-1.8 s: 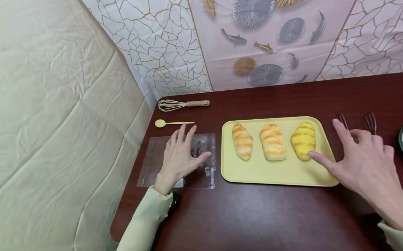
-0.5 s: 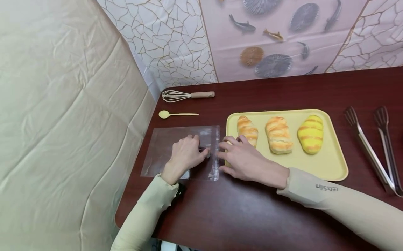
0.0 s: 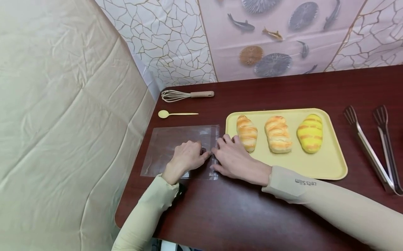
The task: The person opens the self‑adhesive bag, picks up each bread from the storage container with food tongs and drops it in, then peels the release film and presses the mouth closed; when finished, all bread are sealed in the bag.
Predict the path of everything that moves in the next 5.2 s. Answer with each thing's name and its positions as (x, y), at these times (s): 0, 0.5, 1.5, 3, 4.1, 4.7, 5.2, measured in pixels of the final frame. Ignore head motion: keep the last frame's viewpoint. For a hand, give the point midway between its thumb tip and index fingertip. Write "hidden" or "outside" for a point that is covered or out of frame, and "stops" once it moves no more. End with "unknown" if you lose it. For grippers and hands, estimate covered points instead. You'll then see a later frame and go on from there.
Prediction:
left hand: (208, 155) (211, 158) (206, 154) (197, 154) (197, 150) (197, 157) (197, 157)
right hand: (217, 161) (218, 164) (217, 163) (214, 164) (211, 161) (209, 158) (203, 157)

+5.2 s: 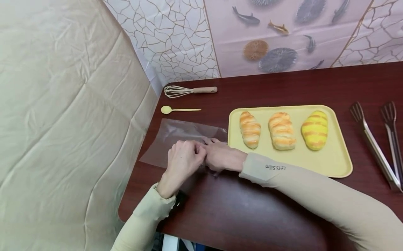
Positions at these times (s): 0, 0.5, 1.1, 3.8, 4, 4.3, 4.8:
metal food tongs: (385, 146) (385, 146) (385, 146) (376, 136) (363, 137) (337, 142) (289, 155)
right hand: (206, 153) (215, 159) (260, 157) (380, 152) (370, 152) (348, 156) (301, 169)

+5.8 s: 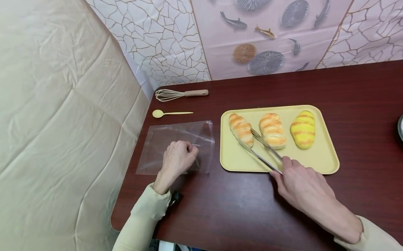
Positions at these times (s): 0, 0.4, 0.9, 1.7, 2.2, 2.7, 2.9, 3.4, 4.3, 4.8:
metal food tongs: (269, 155) (270, 155) (274, 156) (269, 156) (251, 161) (236, 157) (228, 155) (219, 153) (203, 150) (203, 150)
tapered orange-striped bread: (241, 130) (242, 130) (241, 131) (230, 132) (213, 145) (199, 145) (195, 144) (186, 141) (172, 140) (171, 140)
right hand: (283, 172) (286, 173) (290, 174) (292, 175) (275, 176) (253, 168) (247, 165) (237, 162) (216, 158) (214, 157)

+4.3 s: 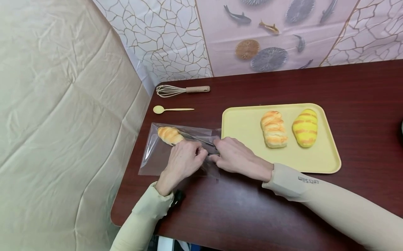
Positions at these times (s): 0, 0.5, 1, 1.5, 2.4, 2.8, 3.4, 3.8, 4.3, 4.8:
metal food tongs: (204, 148) (204, 147) (209, 147) (230, 152) (298, 162) (310, 164) (305, 161) (304, 159) (303, 156) (306, 155)
right hand: (217, 155) (214, 154) (221, 156) (249, 164) (310, 183) (323, 186) (317, 181) (317, 178) (320, 173) (320, 172)

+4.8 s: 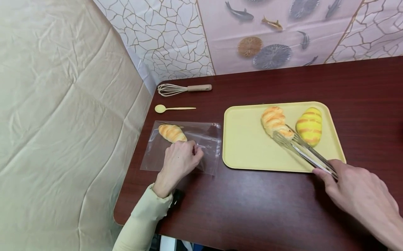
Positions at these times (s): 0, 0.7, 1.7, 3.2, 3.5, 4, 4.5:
metal food tongs: (310, 155) (288, 156) (242, 157) (206, 147) stops
rectangular orange-striped bread: (276, 123) (248, 130) (205, 146) (168, 146) (163, 147) stops
right hand: (325, 172) (305, 172) (261, 167) (224, 154) (218, 152) (213, 149) (216, 150)

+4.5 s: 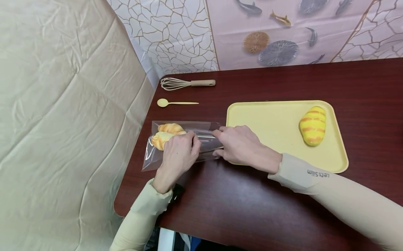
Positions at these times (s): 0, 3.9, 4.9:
metal food tongs: (207, 142) (350, 158) (348, 155)
yellow striped bread: (313, 125) (314, 122) (307, 118)
right hand: (219, 146) (361, 171) (357, 166)

